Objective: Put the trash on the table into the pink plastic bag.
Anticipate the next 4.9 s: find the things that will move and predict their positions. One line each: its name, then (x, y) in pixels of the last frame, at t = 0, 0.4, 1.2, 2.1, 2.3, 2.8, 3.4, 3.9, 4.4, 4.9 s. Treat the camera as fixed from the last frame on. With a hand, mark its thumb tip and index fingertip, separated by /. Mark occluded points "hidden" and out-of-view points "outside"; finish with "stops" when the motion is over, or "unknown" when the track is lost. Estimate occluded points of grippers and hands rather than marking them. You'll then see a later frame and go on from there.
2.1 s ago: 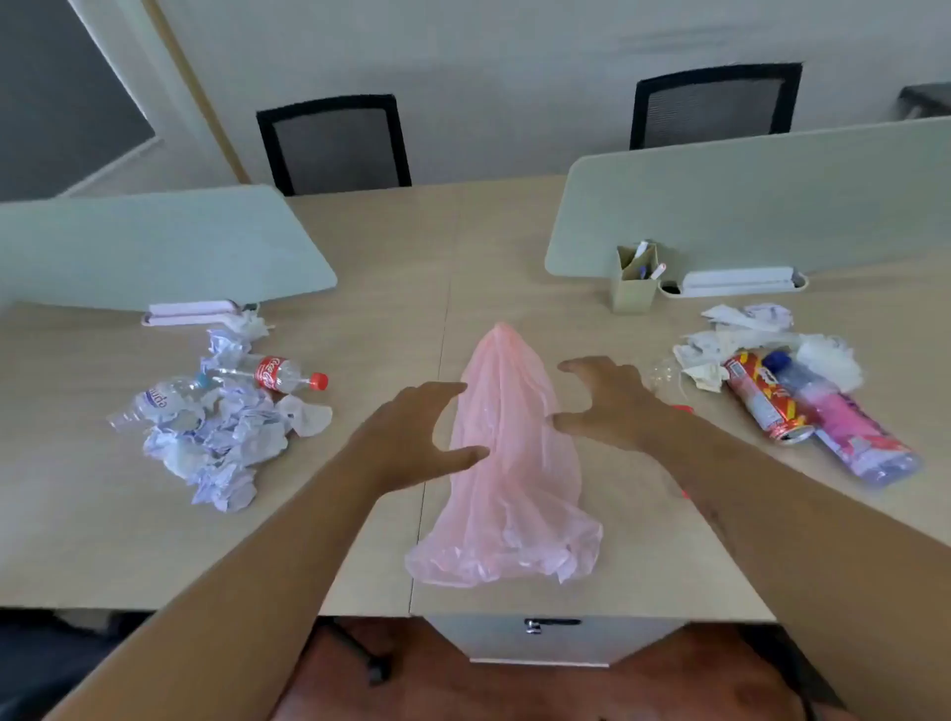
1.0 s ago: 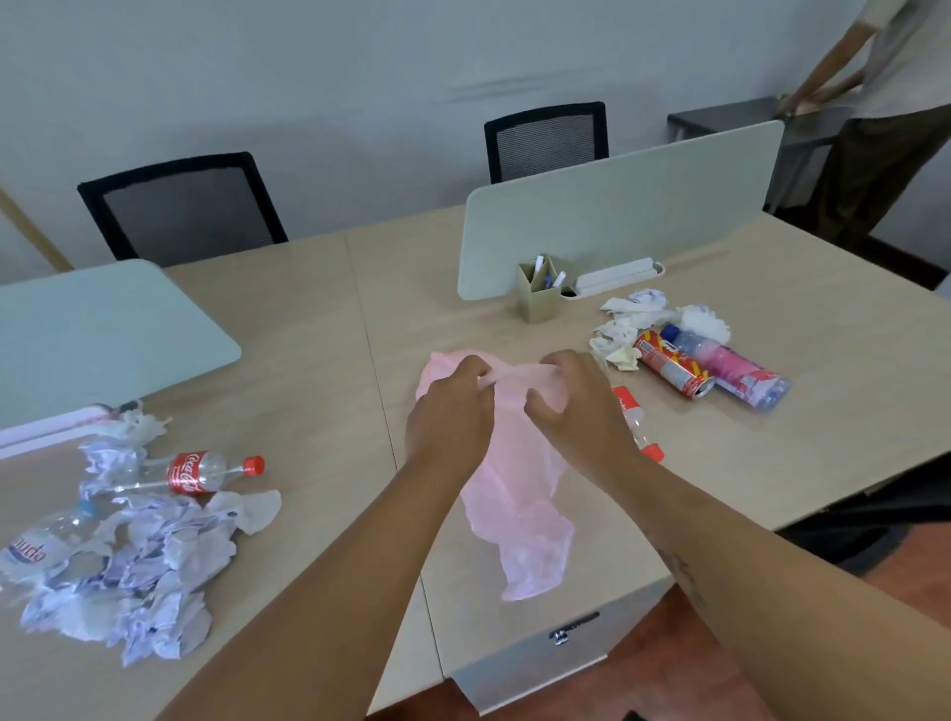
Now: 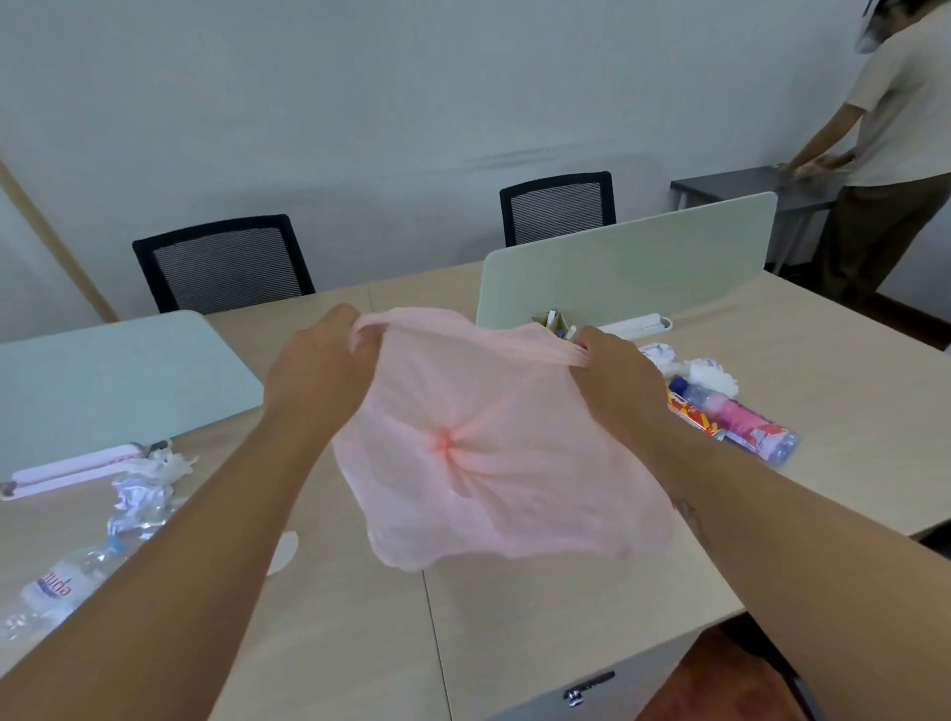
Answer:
pink plastic bag: (490, 446) (496, 473) (529, 450) (550, 435) (553, 424) (552, 433) (551, 438) (548, 437) (533, 437) (530, 427)
clear Coca-Cola bottle with red cap: hidden hidden (601, 445) (555, 446) stops
red and yellow drink can: (694, 416) (694, 416) (694, 416) (694, 416) (669, 414) (545, 433) (538, 414) stops
pink-labelled bottle with blue cap: (739, 421) (739, 421) (739, 421) (739, 421) (739, 421) (739, 421) (717, 411) (546, 412) (577, 394) (577, 394)
left hand: (375, 320)/(361, 331) (359, 356)/(353, 391) (490, 379)/(481, 408) (541, 376)/(533, 397) (545, 368)/(535, 390) (537, 378)/(529, 400) (539, 382)/(533, 398) (510, 372)/(503, 391) (517, 375)/(512, 395) (523, 378)/(517, 392)
right hand: (590, 355)/(587, 367) (603, 425)/(605, 436) (620, 510)/(615, 452) (676, 428)/(690, 394) (677, 448)/(696, 417) (546, 455)/(543, 421) (725, 458)/(727, 410) (525, 453)/(512, 414) (621, 407)/(630, 370) (684, 405)/(693, 392)

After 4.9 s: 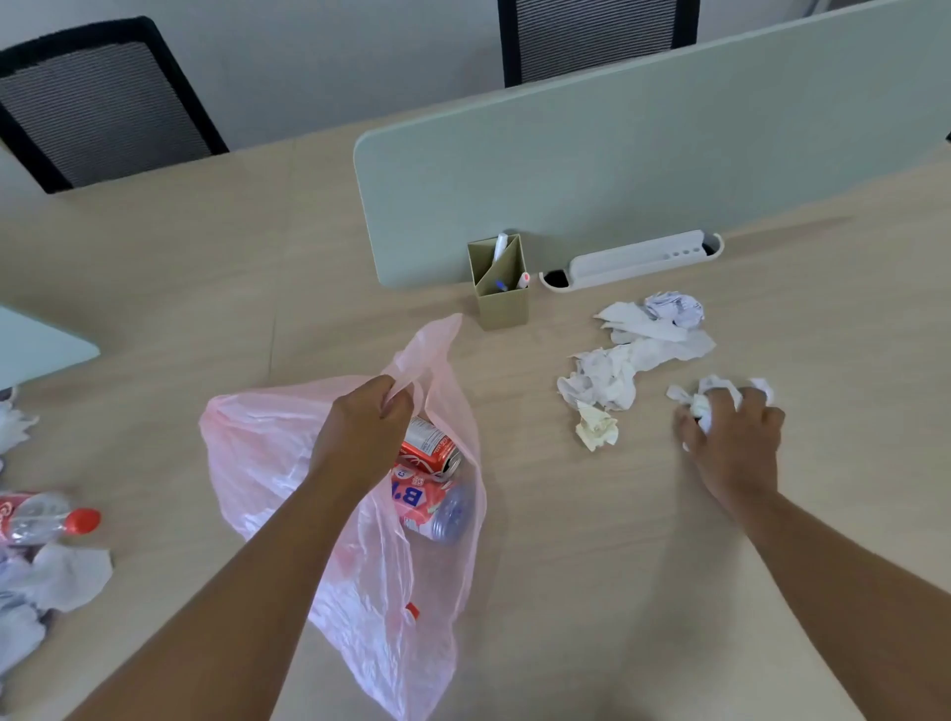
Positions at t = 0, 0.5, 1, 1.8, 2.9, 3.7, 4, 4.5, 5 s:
pink plastic bag: (364, 513) (371, 513) (377, 521) (384, 522) (377, 515) (368, 514) (361, 518) (374, 491) (394, 472)
white tissue wad: (721, 400) (434, 504) (369, 519) hidden hidden hidden hidden hidden hidden
crumpled white tissue: (605, 376) (605, 376) (605, 376) (602, 393) (429, 441) (429, 441) (429, 441) (429, 441) hidden
small yellowish tissue: (596, 427) (596, 427) hidden hidden (557, 508) (444, 465) stops
white tissue with crumpled paper ball: (654, 315) (654, 315) (654, 315) (654, 315) (654, 315) (654, 315) (635, 328) (477, 415) (226, 591)
left hand: (399, 391)/(384, 417) (364, 397)/(348, 434) (345, 398)/(335, 441) (384, 378)/(363, 411) (383, 391)/(363, 414) (399, 368)/(391, 389) (421, 348)/(411, 369) (382, 343)/(375, 370) (226, 399)/(219, 440)
right hand: (688, 417)/(711, 396) (430, 530)/(428, 501) (475, 477)/(476, 410) (578, 436)/(579, 427) (552, 530)/(566, 513) (564, 370)/(595, 305) (611, 335)/(629, 318) (484, 422)/(489, 412) (422, 459)/(444, 412)

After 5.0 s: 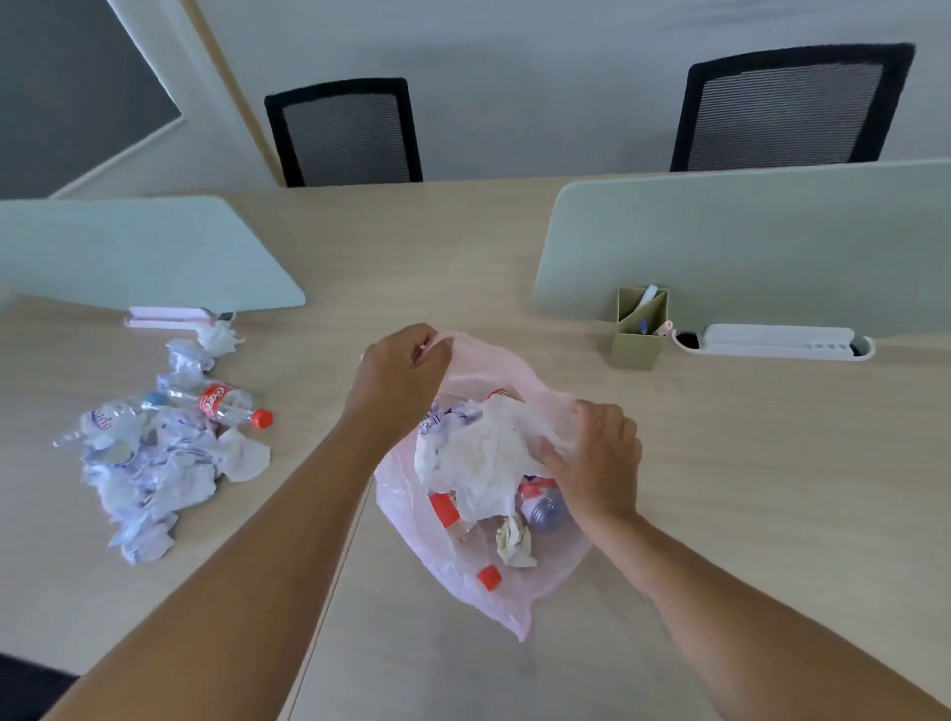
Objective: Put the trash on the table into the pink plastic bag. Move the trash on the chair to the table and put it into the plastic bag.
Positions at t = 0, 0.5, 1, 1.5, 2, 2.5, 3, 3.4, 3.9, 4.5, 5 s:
pink plastic bag: (478, 476) (489, 387) (550, 252) (642, 422) (615, 400) stops
left hand: (437, 339)/(422, 368) (337, 268)/(343, 303) (327, 74)/(349, 114) (575, 346)/(568, 379) (617, 650)/(653, 577) outside/(661, 720) outside outside outside outside outside
right hand: (542, 446)/(572, 413) (637, 341)/(636, 363) (814, 93)/(788, 127) (879, 500)/(862, 476) outside outside outside outside outside outside outside

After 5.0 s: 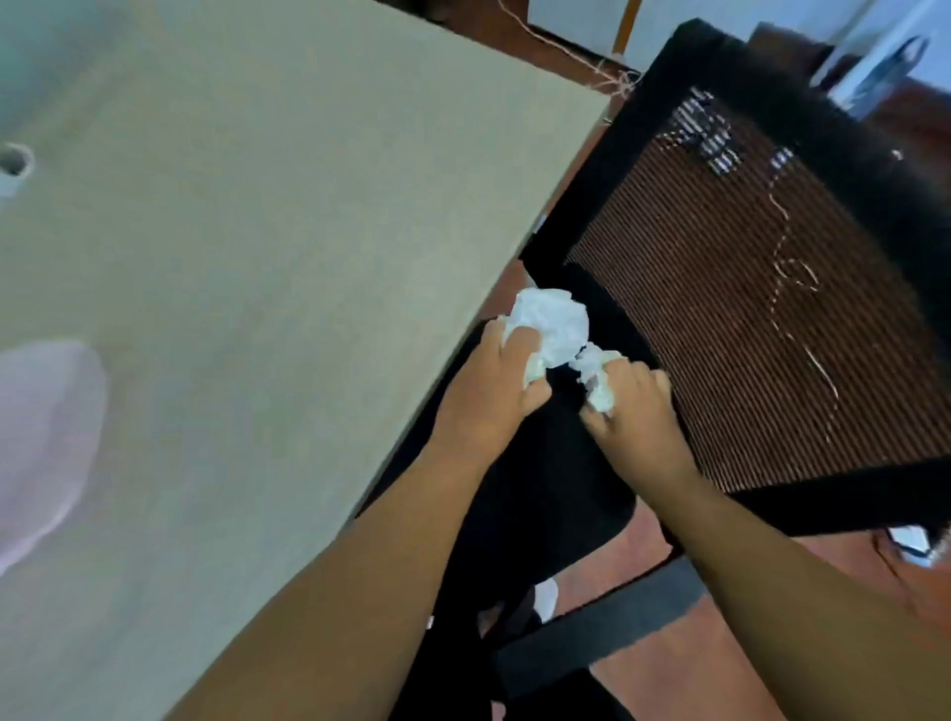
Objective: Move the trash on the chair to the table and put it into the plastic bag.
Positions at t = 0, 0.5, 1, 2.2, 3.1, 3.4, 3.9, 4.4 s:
pink plastic bag: (45, 439) (45, 439) (45, 439) (45, 439) (45, 439) outside outside outside
black mesh office chair: (654, 401) (654, 401) (626, 413) (585, 435) (456, 448) (456, 448) (456, 448) hidden
bunch of white tissues: (545, 327) (181, 347) (136, 395) (136, 395) (136, 395) (136, 395) (193, 439) outside
crumpled paper with yellowish tissue: (599, 375) (294, 351) (278, 355) (278, 355) (278, 355) (266, 348) outside outside
left hand: (533, 387)/(528, 359) (202, 414)/(154, 357) (305, 492)/(281, 437) (315, 482)/(294, 429) outside outside outside outside
right hand: (587, 411)/(597, 388) (277, 382)/(263, 314) (527, 303)/(528, 228) (709, 450)/(699, 383) (205, 565)/(167, 432) (235, 419)/(227, 339) outside outside

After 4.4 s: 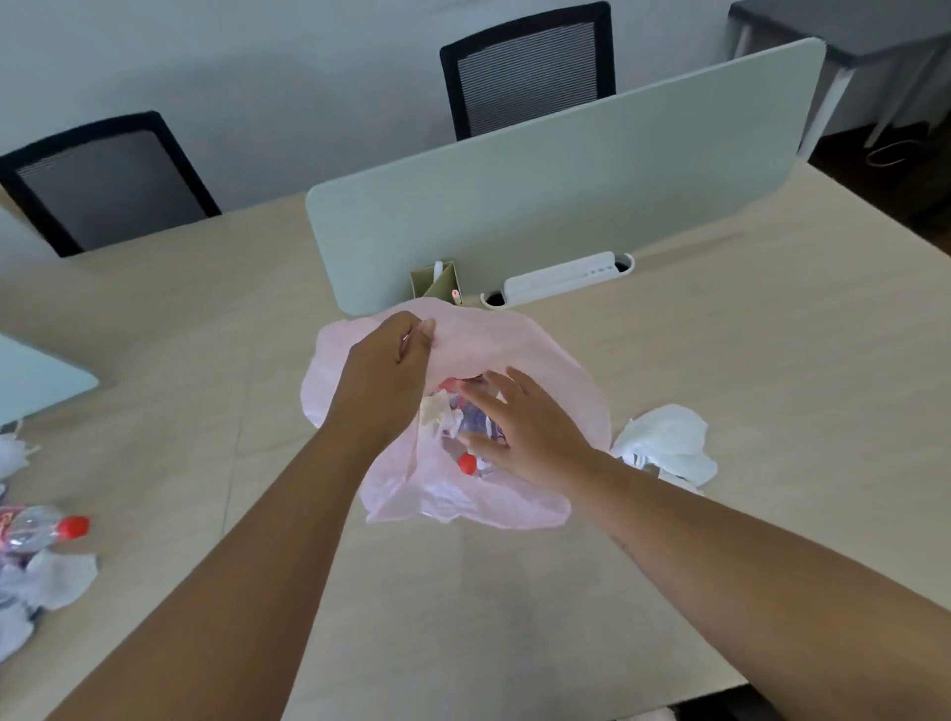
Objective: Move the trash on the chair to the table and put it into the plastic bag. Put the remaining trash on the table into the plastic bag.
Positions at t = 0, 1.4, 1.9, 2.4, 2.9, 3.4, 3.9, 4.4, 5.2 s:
pink plastic bag: (453, 416) (459, 395) (437, 385) (215, 362) (73, 489) (81, 504) (66, 494) (91, 500) (96, 498)
crumpled paper with yellowish tissue: (461, 416) (537, 450) (537, 450) (537, 450) hidden hidden hidden hidden hidden
crumpled paper with white tissue: hidden hidden hidden hidden (6, 599) outside (92, 487) (80, 555) hidden
left hand: (421, 320)/(412, 358) (459, 454)/(406, 409) (294, 327)/(305, 329) outside outside (2, 584)/outside (111, 487)/(126, 444) (27, 661)/outside outside
right hand: (462, 437)/(462, 386) (592, 410)/(625, 375) (559, 297)/(545, 305) (295, 202)/(301, 231) (107, 410)/(96, 439) (122, 415)/(126, 435) (131, 368)/(122, 395) (142, 437)/(130, 464) (147, 436)/(161, 458)

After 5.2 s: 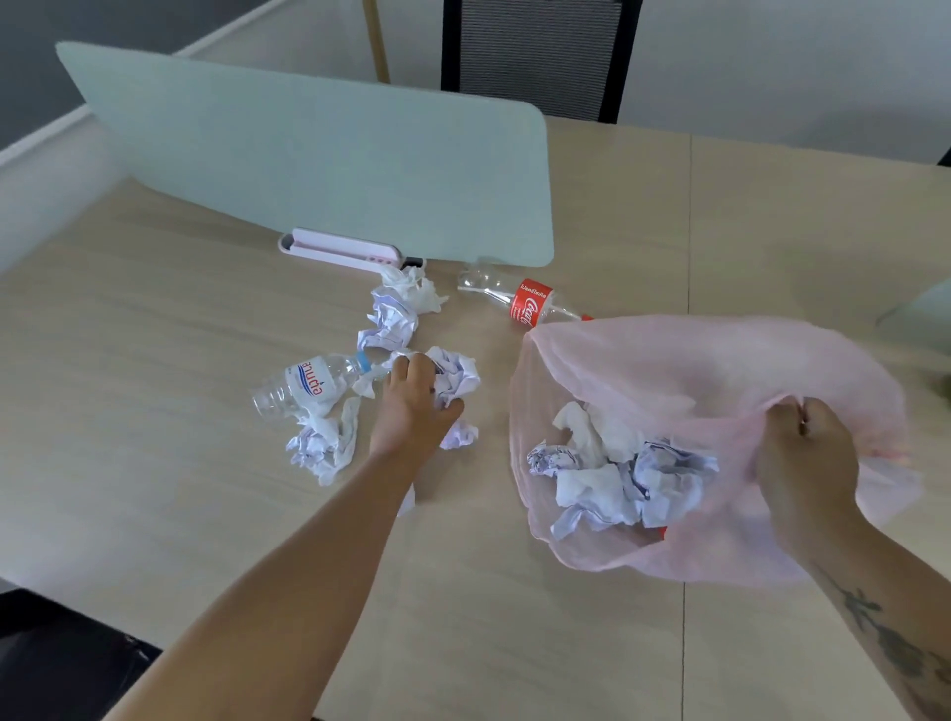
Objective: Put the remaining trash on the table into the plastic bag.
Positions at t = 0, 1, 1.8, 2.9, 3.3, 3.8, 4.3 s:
pink plastic bag: (698, 446) (745, 473) (701, 427) (692, 422) (689, 425) (681, 422) (689, 423)
small crumpled paper ball: (459, 434) (459, 434) (616, 454) hidden hidden hidden hidden
crumpled white paper ball: (389, 318) (389, 318) (389, 318) (627, 426) hidden hidden hidden
small crumpled white tissue: (413, 288) (413, 288) (413, 288) (413, 288) (399, 286) (448, 318) (647, 462)
left hand: (447, 406)/(430, 389) (500, 515)/(440, 435) (635, 448)/(625, 403) (655, 470)/(658, 424) (472, 291)/(457, 278) (444, 316)/(438, 313) (662, 475)/(673, 415)
right hand: (790, 406)/(771, 434) (845, 416)/(821, 446) (827, 340)/(799, 365) (788, 338)/(768, 367) (776, 344)/(757, 374) (765, 358)/(745, 385) (807, 346)/(779, 371)

